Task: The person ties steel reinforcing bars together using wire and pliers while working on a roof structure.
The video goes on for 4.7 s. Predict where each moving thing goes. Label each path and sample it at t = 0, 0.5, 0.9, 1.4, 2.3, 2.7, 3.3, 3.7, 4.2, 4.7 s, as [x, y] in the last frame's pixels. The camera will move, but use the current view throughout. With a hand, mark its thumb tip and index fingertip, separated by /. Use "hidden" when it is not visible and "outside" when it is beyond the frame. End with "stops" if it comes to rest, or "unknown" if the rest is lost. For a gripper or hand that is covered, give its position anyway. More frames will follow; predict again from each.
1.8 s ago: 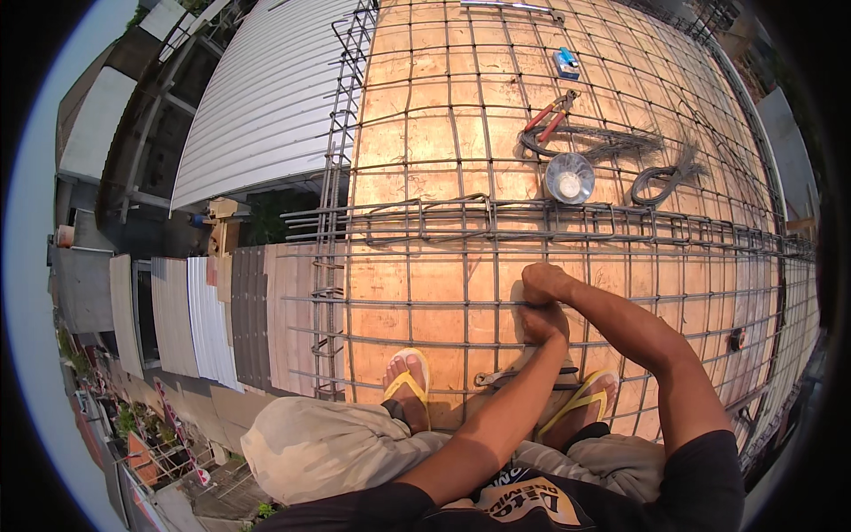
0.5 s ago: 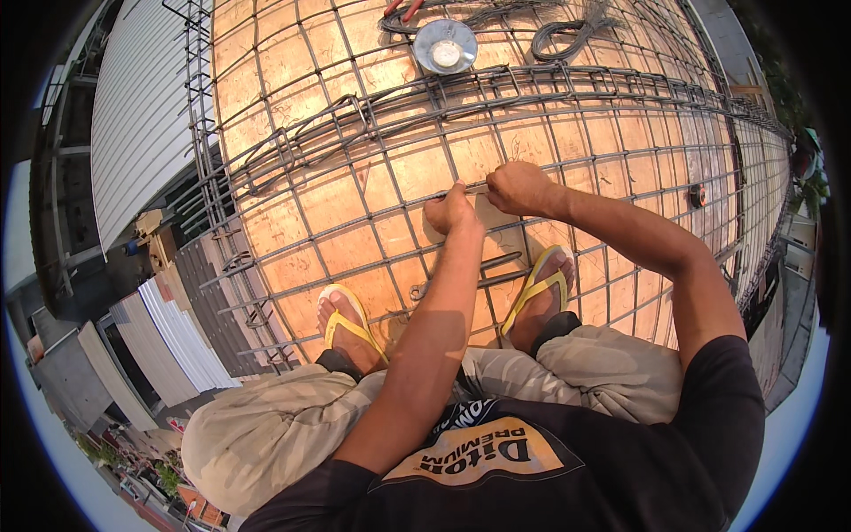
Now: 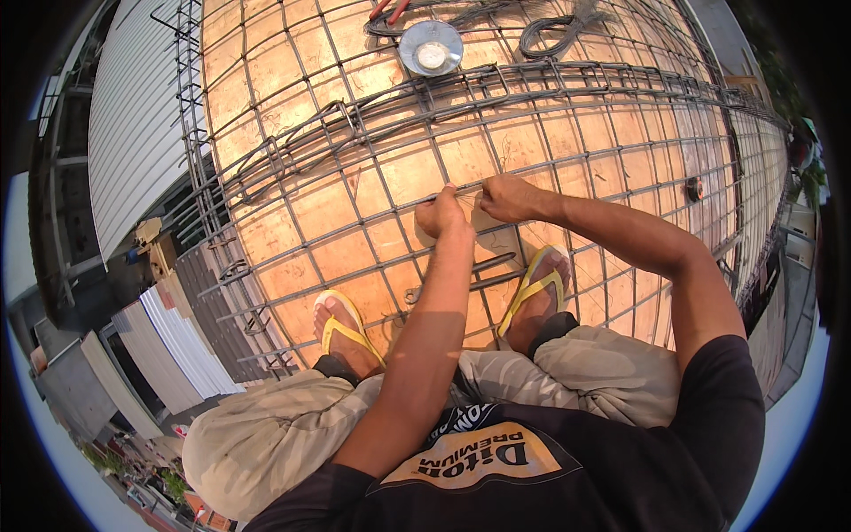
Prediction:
black-handled steel pincers: [475, 274] [475, 274] [475, 274] [475, 274] [465, 277] [461, 279] [501, 212] [488, 145] [486, 173] [491, 183]
thin piece of tie wire: [469, 192] [450, 193] [460, 185] [480, 205] [480, 194] [474, 190] [473, 189] [471, 188] [469, 197] [467, 200]
left hand: [450, 188]/[441, 197] [448, 185]/[440, 196] [448, 188]/[439, 197] [442, 189]/[442, 193] [453, 194]/[450, 200] [449, 198]/[451, 182] [450, 195]/[449, 184] [444, 195]/[436, 164] [445, 198]/[434, 161] [444, 192]/[441, 163]
right hand: [485, 205]/[494, 204] [463, 199]/[465, 196] [487, 182]/[492, 179] [497, 230]/[496, 232] [476, 280]/[464, 269] [483, 278]/[462, 262] [520, 249]/[502, 230] [509, 135]/[503, 132] [516, 161]/[512, 162] [501, 202]/[519, 178]

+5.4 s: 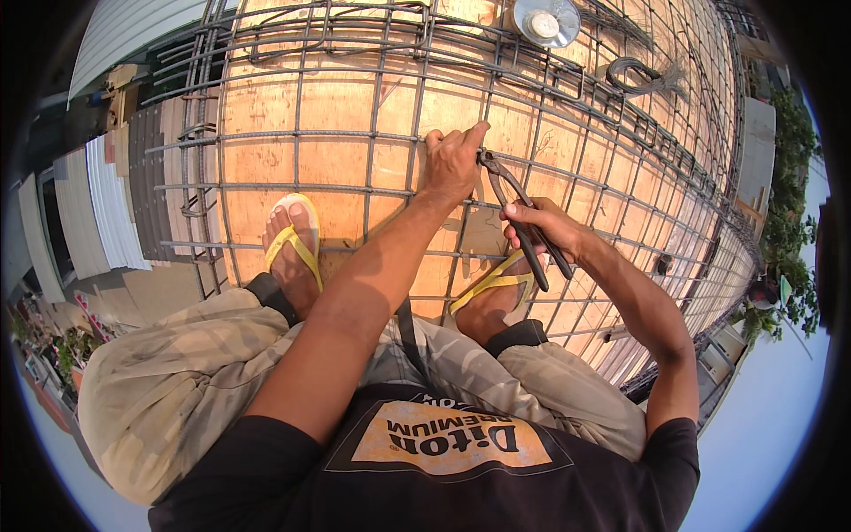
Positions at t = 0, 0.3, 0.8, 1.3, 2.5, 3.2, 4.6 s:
black-handled steel pincers: [519, 210] [522, 208] [526, 198] [527, 181] [537, 202] [524, 213] [523, 219]
left hand: [466, 150]/[485, 126] [465, 151]/[480, 135] [468, 149]/[482, 137] [467, 150]/[483, 139] [521, 190]/[521, 187] [516, 206]/[529, 193] [521, 222]/[540, 200]
right hand: [505, 211]/[514, 227] [510, 240]/[519, 215] [536, 225]/[541, 193] [548, 210]/[558, 186] [560, 233]/[562, 196] [535, 245]/[515, 244] [530, 261]/[512, 255]

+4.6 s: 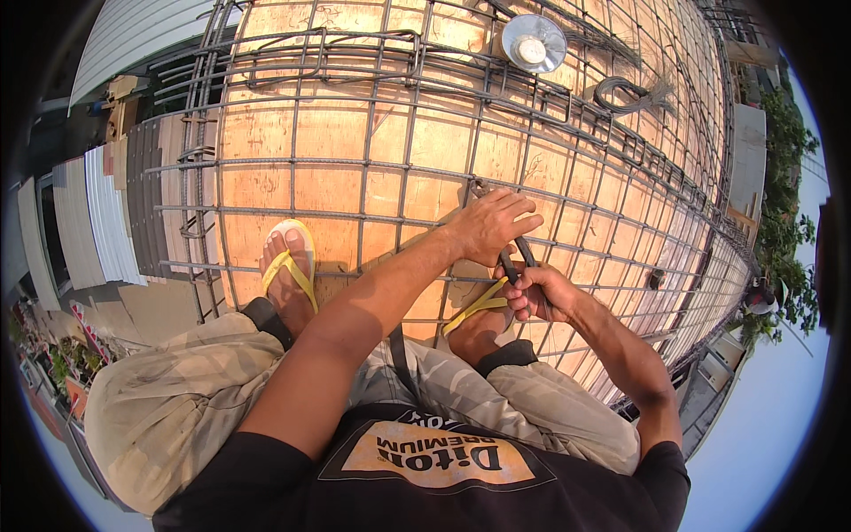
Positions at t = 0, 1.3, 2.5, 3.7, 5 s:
black-handled steel pincers: [513, 243] [525, 240] [515, 245] [541, 222] [522, 229]
left hand: [512, 246]/[530, 225] [511, 232]/[518, 224] [514, 235]/[524, 225] [530, 225]/[531, 216] [518, 239]/[523, 238]
right hand: [520, 284]/[503, 279] [575, 266]/[572, 274] [524, 261]/[513, 269] [544, 251]/[575, 206] [528, 271]/[540, 243]

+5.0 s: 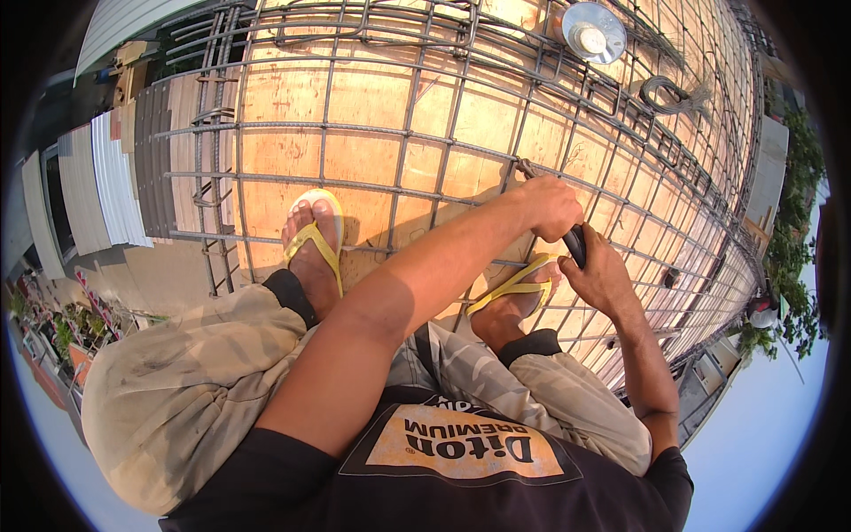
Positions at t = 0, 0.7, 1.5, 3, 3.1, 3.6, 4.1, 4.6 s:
black-handled steel pincers: [558, 217] [551, 234] [565, 223] [548, 230] [543, 226] [543, 219] [561, 206] [543, 234]
thin piece of tie wire: hidden hidden hidden hidden hidden [571, 261] [571, 254] [614, 226]
left hand: [553, 226]/[557, 226] [548, 235]/[567, 219] [551, 226]/[557, 222] [527, 233]/[526, 225] [525, 227]/[532, 217] [532, 225]/[537, 208] [565, 225]/[562, 202] [548, 241]/[544, 231]
right hand: [561, 261]/[575, 233] [551, 262]/[538, 257] [577, 257]/[592, 238] [578, 257]/[580, 244] [585, 253]/[584, 246] [577, 259]/[579, 249] [581, 257]/[580, 253] [624, 251]/[621, 262]

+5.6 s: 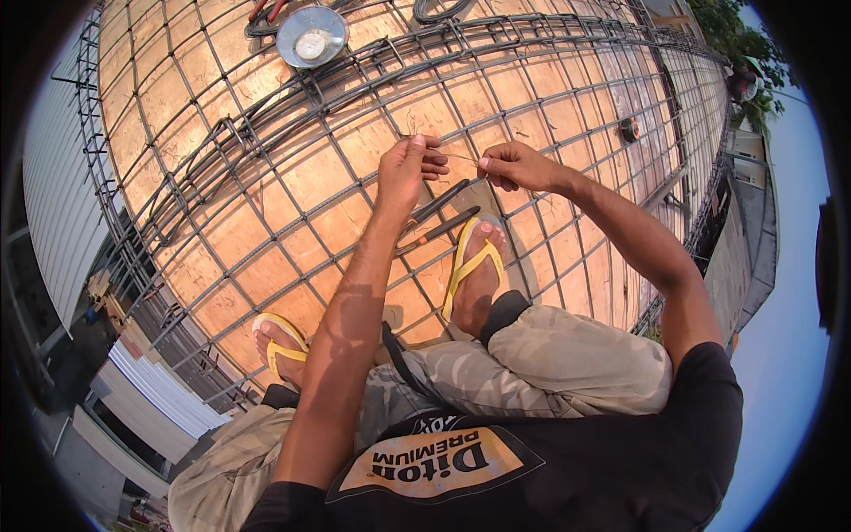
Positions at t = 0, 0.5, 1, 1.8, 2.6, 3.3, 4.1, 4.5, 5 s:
thin piece of tie wire: [459, 157] [438, 137] [429, 139] [406, 145] [401, 158] [410, 147] hidden hidden hidden
left hand: [417, 134]/[436, 144] [405, 130]/[407, 125] [382, 148]/[379, 143] [389, 158]/[386, 147] [385, 159]/[375, 145] [408, 153]/[393, 143] [401, 158]/[410, 132] [402, 147]/[414, 136] [404, 136]/[406, 131]
right hand: [476, 163]/[486, 181] [462, 130]/[464, 135] [474, 122]/[474, 119] [424, 141]/[424, 138] [418, 154]/[419, 150] [427, 155]/[427, 142] [422, 156]/[423, 147] [415, 158]/[419, 152] [395, 163]/[411, 169]

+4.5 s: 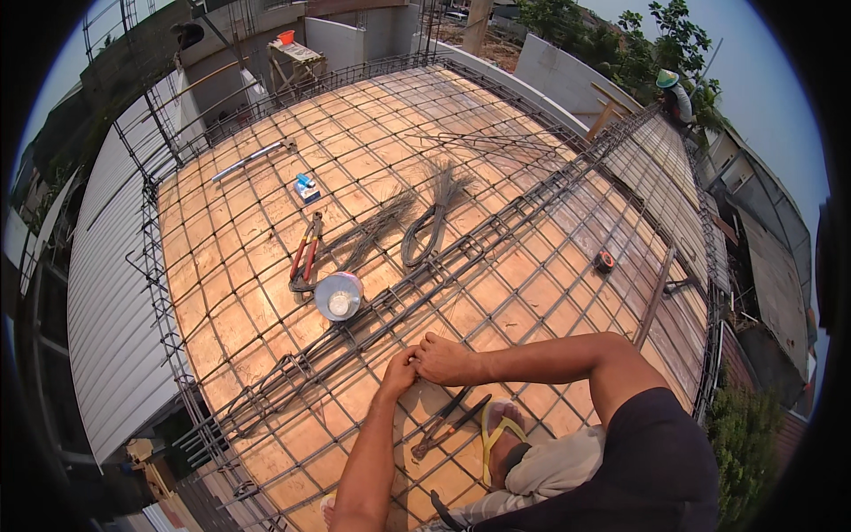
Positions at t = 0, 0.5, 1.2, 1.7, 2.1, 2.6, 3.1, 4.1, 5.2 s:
thin piece of tie wire: hidden hidden hidden [432, 369] [437, 364] [435, 361] [443, 358] [438, 348] [429, 350]
right hand: [429, 371]/[431, 366] [416, 378]/[430, 379] [414, 384]/[429, 383] [426, 367]/[440, 378] [437, 363]/[445, 378] [437, 356]/[439, 373] [453, 347]/[454, 365] [451, 369]/[456, 363] [445, 383]/[451, 379]

